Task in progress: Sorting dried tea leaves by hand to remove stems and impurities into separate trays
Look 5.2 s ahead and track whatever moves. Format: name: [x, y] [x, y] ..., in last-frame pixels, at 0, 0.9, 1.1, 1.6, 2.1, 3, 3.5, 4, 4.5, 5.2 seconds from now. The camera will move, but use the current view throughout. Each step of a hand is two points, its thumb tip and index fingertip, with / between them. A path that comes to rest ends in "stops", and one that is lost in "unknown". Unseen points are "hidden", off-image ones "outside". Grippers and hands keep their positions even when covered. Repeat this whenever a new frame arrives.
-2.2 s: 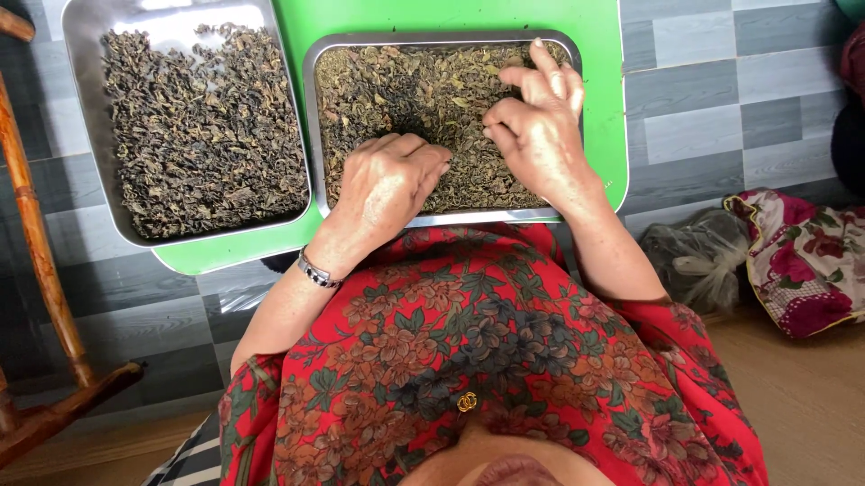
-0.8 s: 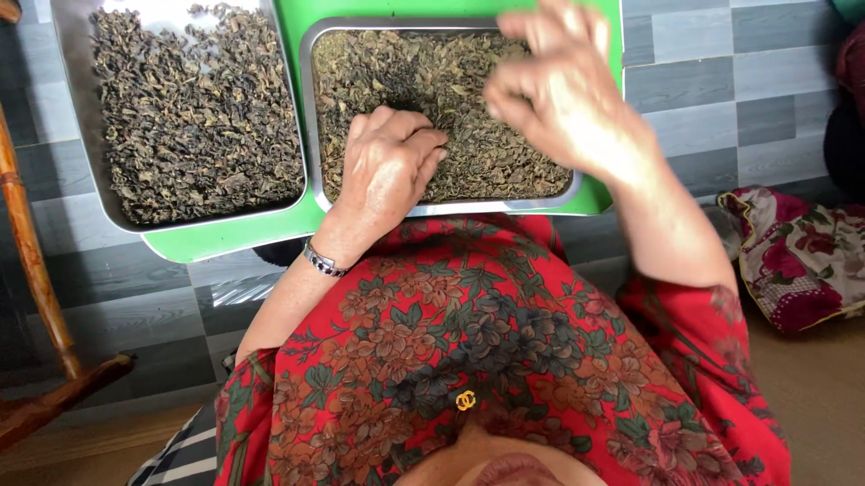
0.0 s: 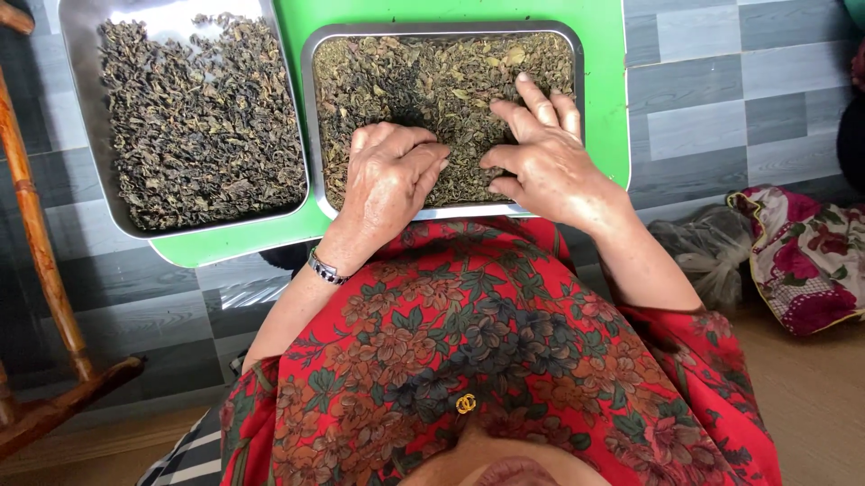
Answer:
left hand: [441, 162]/[445, 150] [479, 165]/[474, 171] [482, 166]/[475, 171] [487, 175]/[479, 180] [493, 157]/[499, 159] [233, 101]/[211, 82] [396, 129]/[395, 114] [415, 141]/[417, 125] [437, 149]/[441, 136] [396, 129]/[397, 109]
right hand: [503, 192]/[493, 163] [520, 149]/[515, 125] [521, 151]/[516, 126] [517, 151]/[515, 130] [514, 147]/[516, 129] [503, 138]/[516, 124] [504, 150]/[502, 141] [493, 155]/[497, 131] [498, 141]/[501, 137] [496, 154]/[498, 145]

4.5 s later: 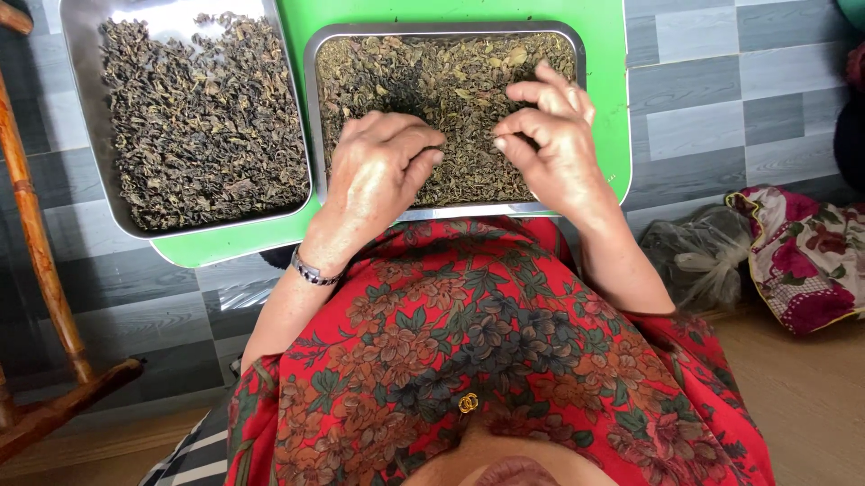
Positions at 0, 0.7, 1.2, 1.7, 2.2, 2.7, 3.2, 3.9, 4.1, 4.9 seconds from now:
left hand: [436, 154]/[440, 141] [396, 134]/[396, 114] [427, 147]/[429, 132] [476, 156]/[471, 142] [470, 147]/[470, 140] [465, 136]/[471, 138] [444, 146]/[445, 143] [477, 167]/[485, 152] [490, 159]/[495, 165] [460, 153]/[455, 145]
right hand: [497, 145]/[499, 141] [495, 157]/[496, 149] [497, 145]/[504, 148] [518, 134]/[520, 133] [522, 141]/[519, 124] [508, 149]/[505, 141] [477, 171]/[483, 150] [507, 133]/[494, 137] [490, 141]/[485, 141] [486, 124]/[486, 114]

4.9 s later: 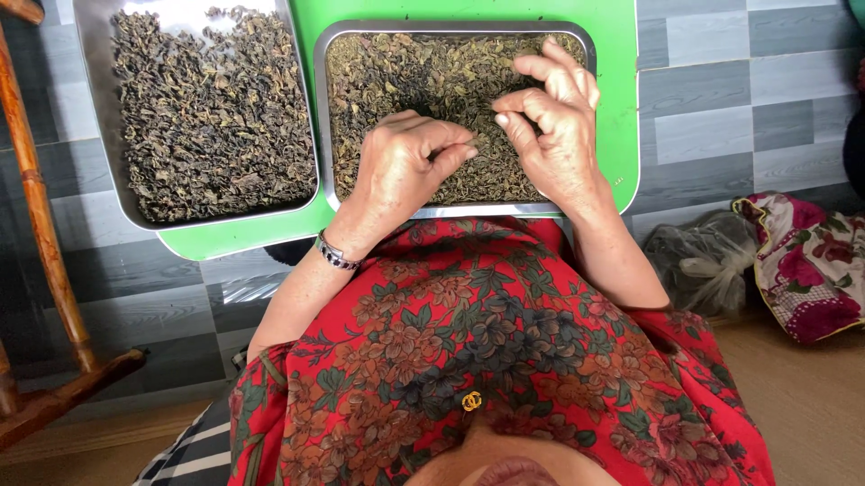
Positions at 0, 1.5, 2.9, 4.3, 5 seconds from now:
left hand: [469, 151]/[464, 142] [433, 155]/[442, 143] [421, 106]/[416, 106] [461, 108]/[456, 105] [470, 119]/[472, 111]
right hand: [495, 122]/[495, 112] [508, 135]/[462, 131] [496, 134]/[501, 137] [508, 131]/[509, 119] [483, 118]/[493, 117]

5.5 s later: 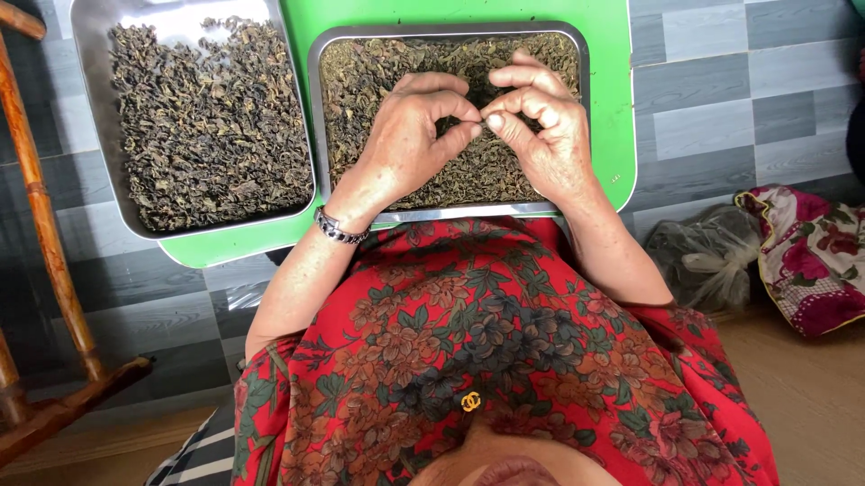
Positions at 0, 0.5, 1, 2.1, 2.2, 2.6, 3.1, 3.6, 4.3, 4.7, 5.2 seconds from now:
dried tea leaf with stem: [482, 120] [481, 120] [462, 93] hidden hidden hidden hidden hidden hidden hidden hidden
left hand: [470, 132]/[473, 119] [468, 132]/[468, 123] [451, 95]/[453, 92] [464, 121]/[459, 140] [466, 128]/[465, 141] [471, 137]/[473, 131] [472, 128]/[477, 128] [468, 109]/[470, 109] [473, 134]/[477, 101] [231, 98]/[232, 117] [285, 104]/[268, 69]
right hand: [487, 121]/[487, 120] [477, 126]/[491, 123] [469, 94]/[480, 98] [510, 141]/[505, 133] [507, 143]/[504, 135] [509, 144]/[505, 137] [510, 140]/[505, 131] [501, 138]/[504, 127] [494, 142]/[494, 129] [499, 110]/[487, 102] [499, 131]/[486, 120]

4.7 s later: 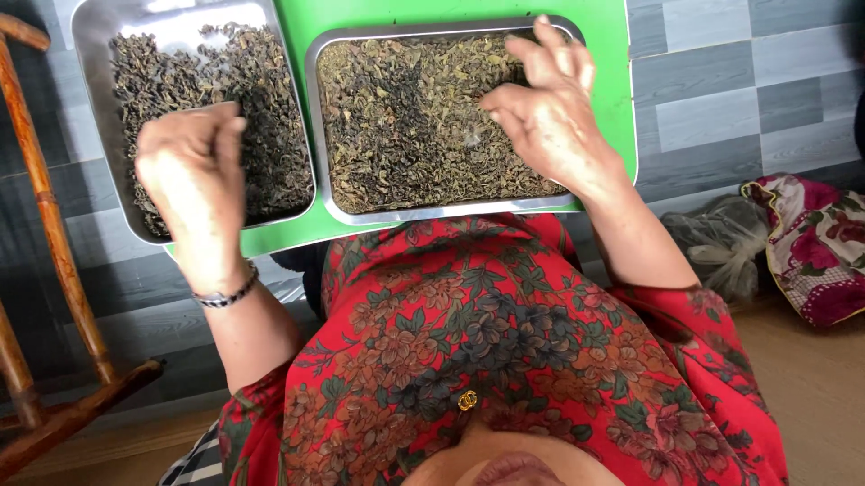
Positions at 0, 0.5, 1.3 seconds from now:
left hand: [234, 110]/[235, 128] [286, 114]/[269, 81] [437, 141]/[444, 114]
right hand: [499, 114]/[486, 107] [499, 135]/[486, 125] [479, 144]/[474, 134]

